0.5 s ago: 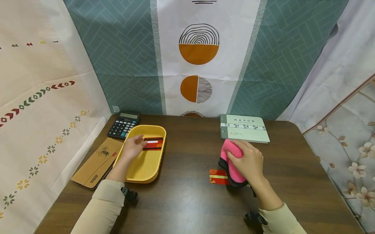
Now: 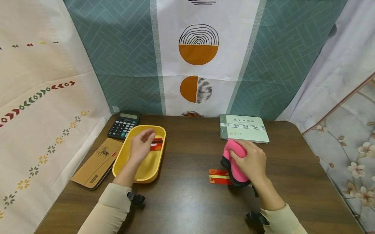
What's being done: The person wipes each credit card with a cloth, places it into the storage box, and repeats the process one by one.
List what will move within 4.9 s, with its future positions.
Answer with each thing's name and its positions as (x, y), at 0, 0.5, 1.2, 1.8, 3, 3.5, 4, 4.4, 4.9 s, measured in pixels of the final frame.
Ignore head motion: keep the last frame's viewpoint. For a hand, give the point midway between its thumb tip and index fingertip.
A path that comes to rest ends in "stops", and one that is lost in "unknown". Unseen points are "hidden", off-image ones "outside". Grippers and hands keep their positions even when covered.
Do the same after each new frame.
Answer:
pink and black cleaning cloth: (236, 162) (239, 162) (243, 161) (245, 161) (232, 157) (227, 151) (226, 153) (219, 156) (218, 158)
red credit card: (220, 177) (220, 177) (221, 177) (216, 175) (207, 138) (210, 136) (211, 139) (210, 139) (208, 140)
left hand: (153, 132) (192, 145) (212, 168) (210, 174) (200, 139) (204, 137) (205, 138) (209, 140) (209, 142)
right hand: (231, 145) (236, 144) (242, 142) (244, 142) (227, 139) (221, 135) (219, 136) (213, 140) (210, 142)

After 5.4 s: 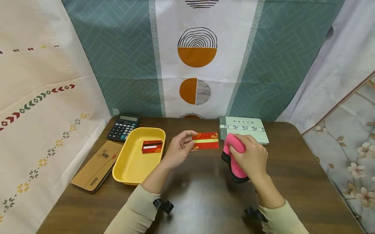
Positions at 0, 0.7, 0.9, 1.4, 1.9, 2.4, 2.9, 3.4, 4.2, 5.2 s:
pink and black cleaning cloth: (236, 158) (235, 158) (234, 160) (228, 162) (219, 163) (227, 160) (227, 160) (222, 162) (232, 164) (232, 167)
red credit card: (205, 141) (205, 136) (201, 136) (210, 145) (210, 145) (211, 145) (211, 145) (208, 147) (174, 138) (151, 143)
left hand: (196, 139) (196, 139) (194, 138) (203, 144) (209, 146) (205, 145) (205, 145) (203, 146) (163, 134) (141, 140)
right hand: (230, 140) (232, 140) (229, 142) (221, 144) (211, 146) (219, 143) (220, 143) (215, 145) (227, 146) (226, 150)

